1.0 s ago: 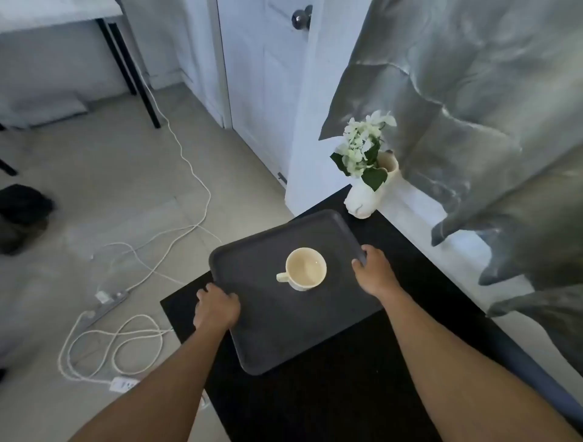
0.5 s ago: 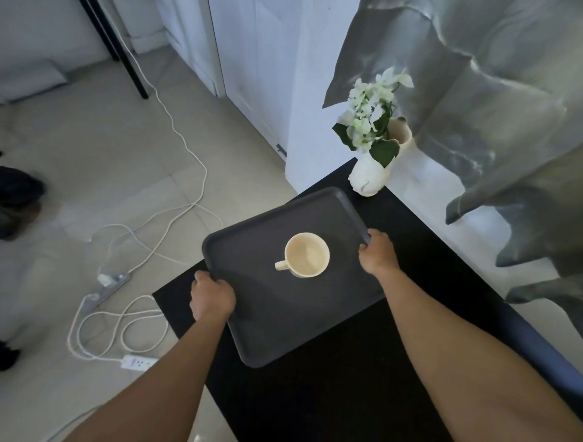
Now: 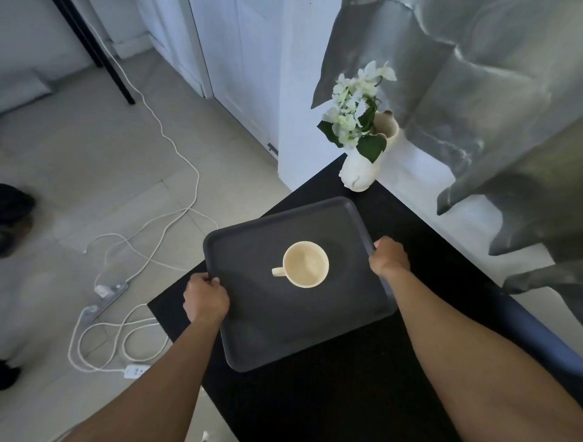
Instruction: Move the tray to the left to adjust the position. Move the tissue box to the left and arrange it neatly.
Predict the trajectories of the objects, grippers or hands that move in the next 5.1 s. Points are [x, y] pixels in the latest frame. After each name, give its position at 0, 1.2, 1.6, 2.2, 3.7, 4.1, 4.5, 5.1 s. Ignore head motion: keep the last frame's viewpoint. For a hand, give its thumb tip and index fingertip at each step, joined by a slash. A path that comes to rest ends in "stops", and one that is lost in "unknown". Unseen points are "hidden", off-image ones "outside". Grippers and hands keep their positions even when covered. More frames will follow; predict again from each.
dark gray tray: [299, 282] [397, 300] [401, 294] [398, 289] [395, 271] stops
cream mug: [305, 264] [418, 300] [423, 293] [419, 284] [408, 262] stops
left hand: [213, 280]/[207, 278] [350, 235]/[353, 226] [366, 225]/[366, 219] [366, 220]/[367, 214] outside/[553, 332] outside outside outside
right hand: [373, 257]/[379, 248] [494, 373]/[487, 378] [494, 367]/[486, 372] [488, 359]/[480, 361] outside outside outside outside

